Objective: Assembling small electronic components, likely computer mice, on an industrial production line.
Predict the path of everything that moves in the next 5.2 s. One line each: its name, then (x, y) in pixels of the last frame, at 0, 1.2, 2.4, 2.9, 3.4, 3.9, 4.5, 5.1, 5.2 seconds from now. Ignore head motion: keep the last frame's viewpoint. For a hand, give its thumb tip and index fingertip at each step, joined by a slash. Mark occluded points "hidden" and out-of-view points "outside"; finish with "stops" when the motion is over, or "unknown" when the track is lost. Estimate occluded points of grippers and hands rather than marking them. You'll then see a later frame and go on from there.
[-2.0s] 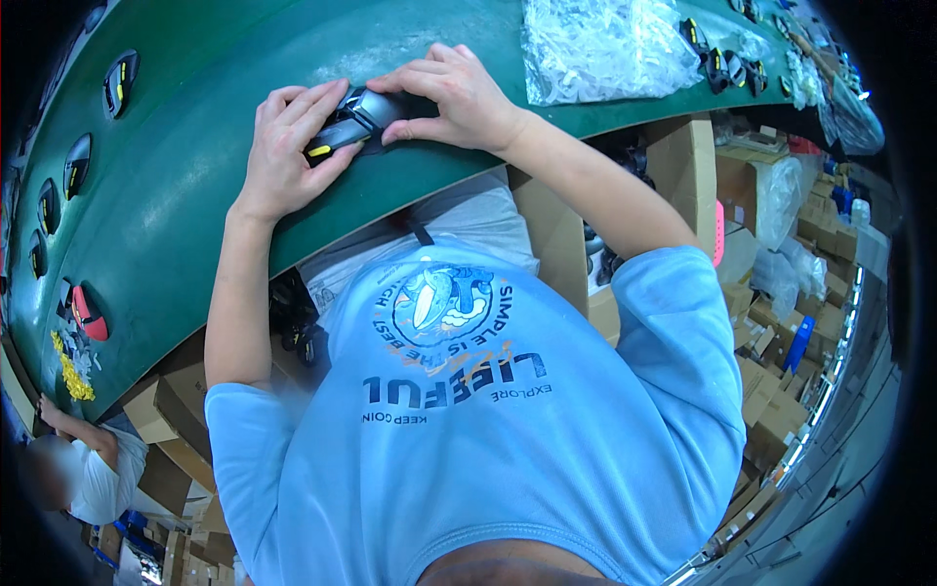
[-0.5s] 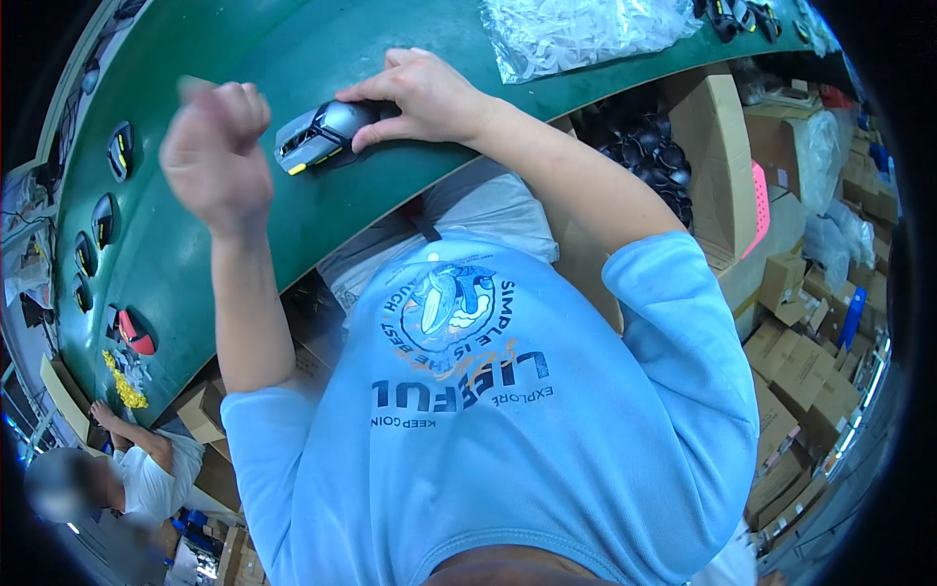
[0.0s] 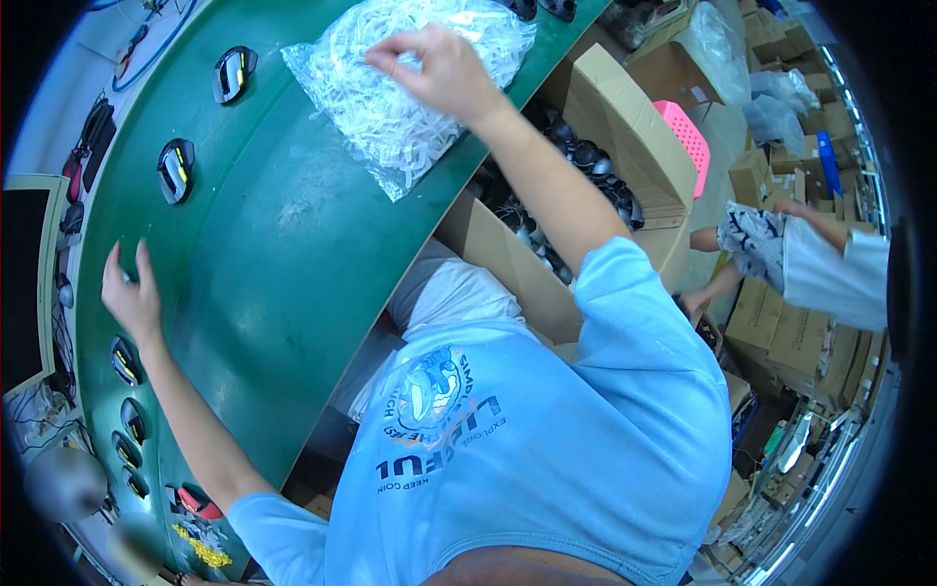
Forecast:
black and grey mouse with yellow buttons: (176, 171) (313, 292) (316, 290) (311, 298) (284, 292) (284, 292) (294, 294) (288, 294) (286, 294)
grey curved mouse cover: hidden hidden hidden hidden hidden hidden (615, 132) (299, 302) (302, 306)
left hand: (143, 243)/(114, 241) (321, 310)/(289, 283) (329, 305)/(290, 277) (324, 311)/(297, 288) (297, 305)/(270, 283) (296, 308)/(266, 287) (307, 309)/(271, 287) (269, 331)/(289, 305) (292, 338)/(307, 320)
right hand: (369, 64)/(368, 56) (297, 266)/(284, 264) (320, 284)/(291, 271) (327, 289)/(299, 277) (443, 145)/(442, 138) (493, 178)/(500, 164) (603, 126)/(599, 124) (332, 319)/(288, 306) (318, 323)/(278, 293)

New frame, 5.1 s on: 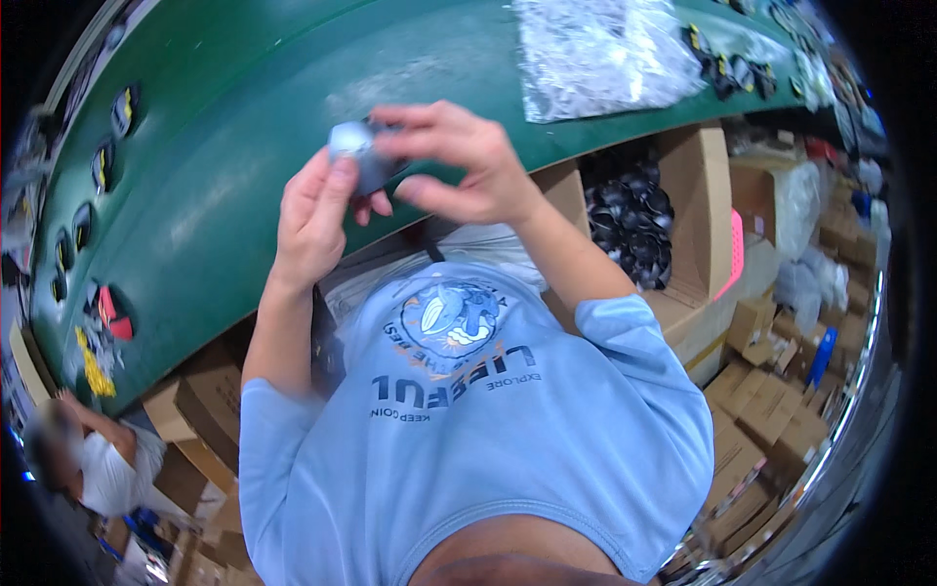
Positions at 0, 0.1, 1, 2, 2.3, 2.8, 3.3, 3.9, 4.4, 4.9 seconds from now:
black and grey mouse with yellow buttons: (371, 135) (374, 131) (368, 161) (332, 152) (358, 146) (154, 98) stops
black and grey mouse with yellow buttons: outside outside outside outside outside outside (339, 26) (356, 139) (344, 139) (344, 140)
grey curved mouse cover: (360, 155) (356, 161) (382, 141) (373, 139) (370, 139) (273, 107) (157, 84) stops
left hand: (328, 157)/(363, 146) (346, 178)/(369, 173) (380, 184)/(357, 124) (399, 50)/(387, 104) (372, 150)/(347, 134) (254, 27)/(228, 6) (358, 47)/(329, 4) (363, 164)/(343, 110) (362, 158)/(349, 108) (364, 156)/(337, 103)
right hand: (404, 183)/(378, 139) (388, 178)/(364, 127) (398, 164)/(363, 122) (395, 152)/(377, 115) (392, 162)/(372, 124) (542, 10)/(548, 3) (604, 20)/(608, 12) (377, 140)/(378, 119) (375, 145)/(363, 127) (371, 113)/(381, 103)

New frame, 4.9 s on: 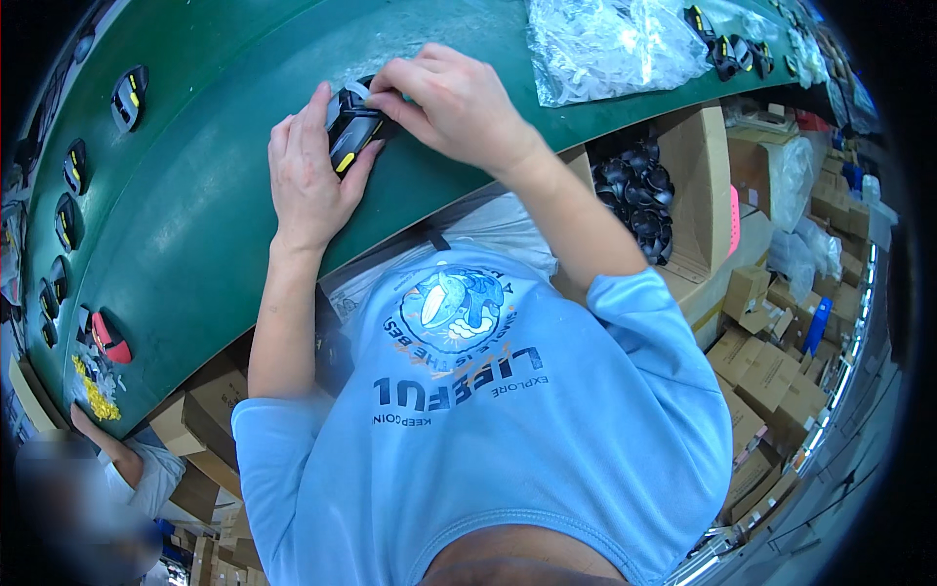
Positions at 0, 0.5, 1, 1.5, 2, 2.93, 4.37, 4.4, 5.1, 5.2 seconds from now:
black and grey mouse with yellow buttons: (356, 126) (357, 126) (360, 126) (353, 129) (353, 132) (321, 119) (400, 138) stops
small translucent plastic strip: (357, 91) (361, 109) (357, 118) (353, 118) (354, 124) hidden hidden hidden hidden hidden
left hand: (368, 141)/(337, 85) (371, 139)/(348, 87) (367, 144)/(341, 87) (371, 138)/(338, 89) (374, 141)/(341, 89) (337, 128)/(310, 87) (404, 165)/(394, 98) (405, 164)/(394, 97) (403, 157)/(383, 80) (406, 156)/(385, 81)
right hand: (378, 95)/(388, 83) (387, 122)/(369, 101) (384, 147)/(359, 110) (374, 118)/(365, 104) (372, 119)/(370, 109) (456, 139)/(451, 119) (436, 107)/(415, 85) (440, 114)/(420, 89) (431, 154)/(413, 106) (434, 154)/(418, 105)

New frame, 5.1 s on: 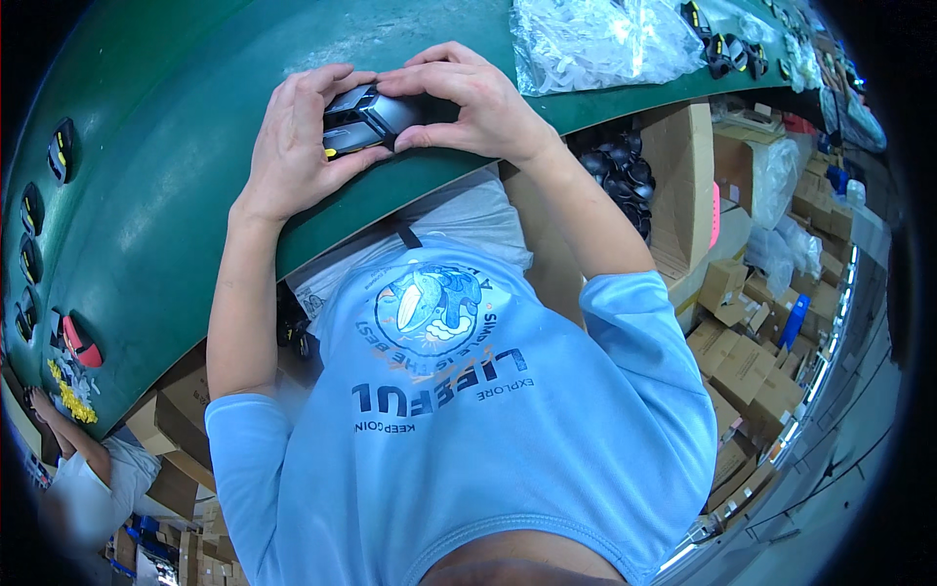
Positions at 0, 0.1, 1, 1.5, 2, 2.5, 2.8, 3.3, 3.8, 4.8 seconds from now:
black and grey mouse with yellow buttons: (365, 120) (367, 118) (369, 117) (313, 117) (260, 51) outside stops
black and grey mouse with yellow buttons: hidden hidden hidden hidden outside outside outside (372, 46) (364, 148) (470, 141)
grey curved mouse cover: (395, 113) (399, 112) (399, 113) (336, 64) (282, 29) outside stops
small translucent plastic strip: hidden hidden hidden hidden hidden hidden hidden (460, 32) (359, 102) (345, 112)
left hand: (373, 144)/(353, 62) (376, 143)/(355, 63) (370, 139)/(355, 67) (391, 25)/(359, 107) (266, 67)/(249, 24) outside outside (310, 116)/(299, 62) (362, 167)/(345, 81) (335, 161)/(342, 76)
right hand: (402, 142)/(385, 90) (405, 142)/(390, 89) (397, 139)/(386, 88) (383, 137)/(375, 84) (437, 102)/(442, 64) outside outside (480, 49)/(475, 28) (377, 116)/(378, 104) (376, 145)/(348, 114)

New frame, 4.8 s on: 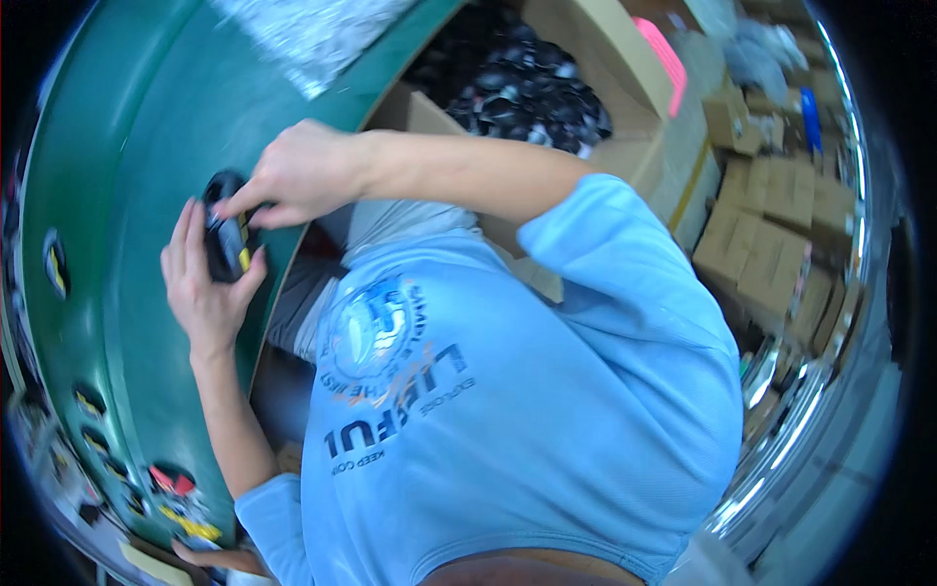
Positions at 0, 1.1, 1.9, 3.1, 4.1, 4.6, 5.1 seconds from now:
black and grey mouse with yellow buttons: (228, 227) (237, 208) (226, 224) (237, 205) (56, 263) stops
black and grey mouse with yellow buttons: hidden hidden hidden hidden hidden outside (181, 264)
grey curved mouse cover: hidden (346, 127) (271, 167) (251, 181) (53, 246) stops
left hand: (248, 250)/(199, 198) (255, 216)/(215, 172) (265, 215)/(208, 176) (89, 228)/(139, 269) (130, 65)/(90, 70) outside (233, 231)/(171, 223)
right hand: (263, 220)/(227, 216) (338, 108)/(323, 106) (268, 206)/(222, 173) (269, 214)/(236, 184) (278, 212)/(236, 184) (281, 192)/(254, 173) outside

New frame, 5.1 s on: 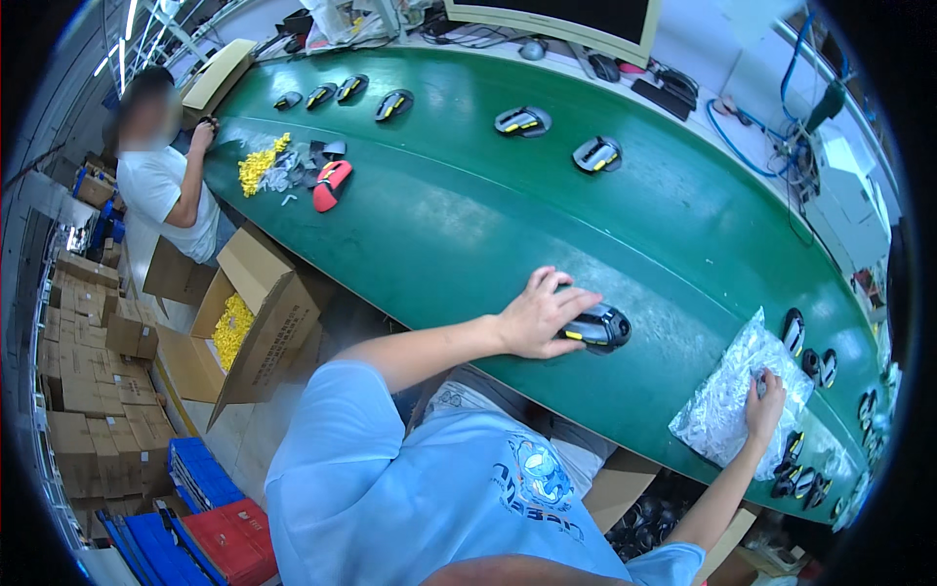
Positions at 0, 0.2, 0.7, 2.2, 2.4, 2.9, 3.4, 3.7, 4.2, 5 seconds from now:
black and grey mouse with yellow buttons: (591, 327) (582, 327) (596, 324) (594, 336) (588, 330) (587, 327) (601, 354) (614, 353) (614, 353) (590, 355)
grey curved mouse cover: hidden hidden hidden hidden hidden (653, 513) (663, 450) (620, 394) (635, 383) (605, 361)
left hand: (576, 344)/(597, 296) (577, 347)/(595, 294) (588, 342)/(612, 304) (583, 336)/(609, 308) (578, 332)/(604, 303) (579, 331)/(604, 302) (591, 362)/(616, 322) (613, 406)/(609, 404) (604, 405)/(611, 373) (573, 370)/(605, 332)
right hand: (758, 375)/(765, 367) (749, 366)/(755, 364) (747, 375)/(752, 361) (669, 474)/(672, 472) (631, 499)/(640, 499) (652, 517)/(655, 515) (676, 455)/(666, 449) (629, 392)/(644, 355) (620, 402)/(645, 366) (597, 383)/(615, 344)

